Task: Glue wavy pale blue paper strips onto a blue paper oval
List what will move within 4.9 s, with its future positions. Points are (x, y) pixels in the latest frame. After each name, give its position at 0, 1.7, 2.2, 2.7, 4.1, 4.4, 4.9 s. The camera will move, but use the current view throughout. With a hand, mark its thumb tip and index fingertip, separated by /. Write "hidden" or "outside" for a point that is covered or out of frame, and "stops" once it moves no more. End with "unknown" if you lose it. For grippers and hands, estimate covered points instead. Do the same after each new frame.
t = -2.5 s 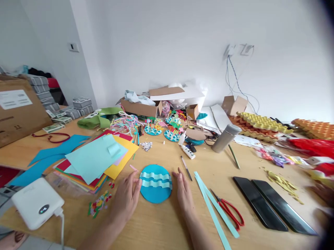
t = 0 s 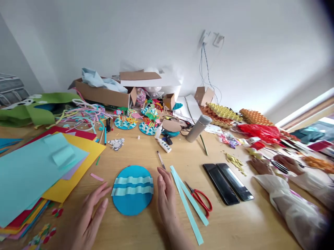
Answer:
long pale blue paper strip: (186, 205) (175, 193) (129, 236) (146, 223) (138, 215) (156, 173) (156, 173)
left hand: (105, 201)/(108, 185) (105, 207)/(107, 188) (113, 213)/(119, 205) (106, 203)/(110, 196) (111, 210)/(117, 202) (111, 207)/(114, 197) (109, 202)/(109, 198)
right hand: (161, 177)/(159, 169) (175, 192)/(174, 201) (133, 234)/(134, 242) (155, 218)/(160, 231) (143, 207)/(146, 217) (151, 165)/(154, 171) (150, 164)/(152, 170)

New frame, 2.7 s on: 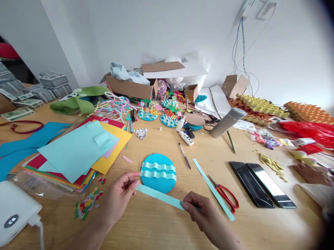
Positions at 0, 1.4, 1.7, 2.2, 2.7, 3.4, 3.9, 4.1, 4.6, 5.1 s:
blue paper oval with wavy strips: (158, 174) (158, 174) (158, 174) (159, 174) (162, 184) (165, 187) (166, 186) (164, 187) (162, 187) (160, 183)
long pale blue paper strip: (175, 203) (170, 194) (183, 162) (182, 162) (186, 167) (194, 178) (174, 156) stops
white glue bottle: (186, 138) (186, 138) (186, 138) (186, 138) (186, 138) (186, 138) (186, 138) (188, 137) (181, 157) (187, 155)
left hand: (140, 180)/(141, 175) (144, 187)/(148, 181) (143, 185)/(144, 177) (141, 180)/(139, 177) (141, 180)/(139, 178) (150, 185)/(150, 178) (150, 180)/(154, 172) (165, 203)/(164, 194) (169, 213)/(173, 211) (165, 210)/(172, 206)
right hand: (181, 201)/(185, 213) (171, 190)/(174, 198) (177, 155)/(178, 161) (175, 154)/(176, 160) (178, 158)/(179, 164) (190, 172)/(195, 178) (183, 135)/(184, 132) (186, 138)/(186, 135) (185, 156)/(181, 154) (190, 152)/(188, 151)

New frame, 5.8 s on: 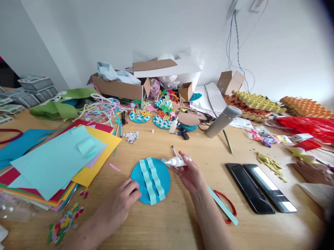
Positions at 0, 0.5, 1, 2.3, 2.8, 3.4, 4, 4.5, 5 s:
blue paper oval with wavy strips: (151, 181) (148, 182) (141, 180) (143, 171) (143, 172) (140, 172) stops
white glue bottle: (178, 162) (174, 165) (170, 179) (176, 166) (171, 169) (162, 166) (163, 168) (157, 172) (155, 172)
left hand: (128, 195)/(139, 201) (122, 187)/(132, 186) (127, 169)/(130, 159) (129, 189)/(135, 163) (135, 184)/(136, 169) (145, 208)/(150, 199) (144, 205)/(148, 192) stops
right hand: (184, 157)/(182, 154) (180, 159)/(176, 153) (175, 169)/(168, 162) (179, 164)/(179, 157) (177, 159)/(171, 162) (162, 161)/(164, 160) (159, 169)/(163, 165) (153, 174)/(158, 166) (153, 175)/(157, 167)

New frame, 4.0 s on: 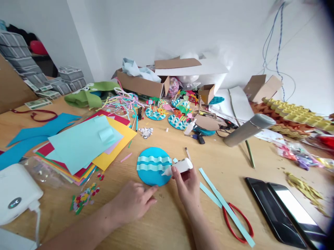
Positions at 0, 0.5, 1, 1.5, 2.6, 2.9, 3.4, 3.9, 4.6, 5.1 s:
white glue bottle: (179, 167) (174, 169) stops
left hand: (153, 199)/(158, 188) (152, 197)/(156, 187) (152, 197)/(156, 188) (153, 197)/(156, 188) (152, 198)/(157, 188) (153, 195)/(156, 188) (153, 194)/(156, 190) stops
right hand: (173, 168)/(177, 164) (166, 172)/(171, 164) (166, 172)/(170, 166) (166, 172)/(170, 163) (165, 173)/(170, 164) (165, 172)/(169, 165) (165, 172)/(169, 169) stops

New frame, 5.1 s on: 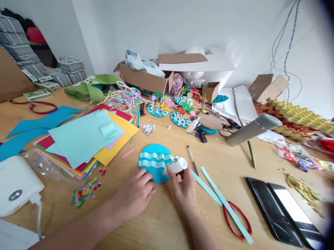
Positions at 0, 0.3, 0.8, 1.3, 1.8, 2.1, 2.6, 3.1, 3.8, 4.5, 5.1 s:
white glue bottle: (176, 167) (176, 166) (177, 167) (174, 165) (171, 166) (167, 167) (166, 167) (167, 167) (169, 166) (177, 164) (188, 163)
left hand: (154, 188)/(157, 188) (154, 188)/(156, 189) (148, 179)/(147, 185) (145, 177)/(143, 184) (145, 177)/(144, 183) (144, 179)/(146, 182) (145, 179)/(146, 183) (145, 180)/(146, 183) (146, 180)/(147, 182) (146, 180)/(147, 181) (145, 180)/(146, 179)
right hand: (169, 169)/(173, 166) (169, 169)/(173, 165) (171, 168)/(177, 160) (170, 165)/(174, 161) (164, 168)/(168, 161) (160, 170)/(163, 164) (158, 170)/(162, 166) (159, 170)/(163, 163) (163, 168)/(167, 161) (174, 163)/(176, 160) (185, 161)/(186, 161)

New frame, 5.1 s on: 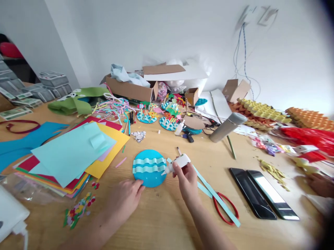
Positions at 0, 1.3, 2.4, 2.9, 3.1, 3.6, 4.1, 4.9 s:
white glue bottle: (177, 163) (178, 168) (177, 169) (181, 165) (164, 166) (151, 171) stops
left hand: (140, 186)/(141, 186) (146, 196)/(152, 187) (146, 197)/(152, 187) (147, 199)/(153, 185) (148, 203)/(153, 187) (145, 203)/(146, 204) (142, 206)/(144, 210) (142, 205)/(145, 207)
right hand: (174, 162)/(175, 162) (171, 170)/(174, 167) (170, 171)/(174, 166) (177, 162)/(178, 160) (160, 166)/(163, 160) (143, 174)/(148, 168) stops

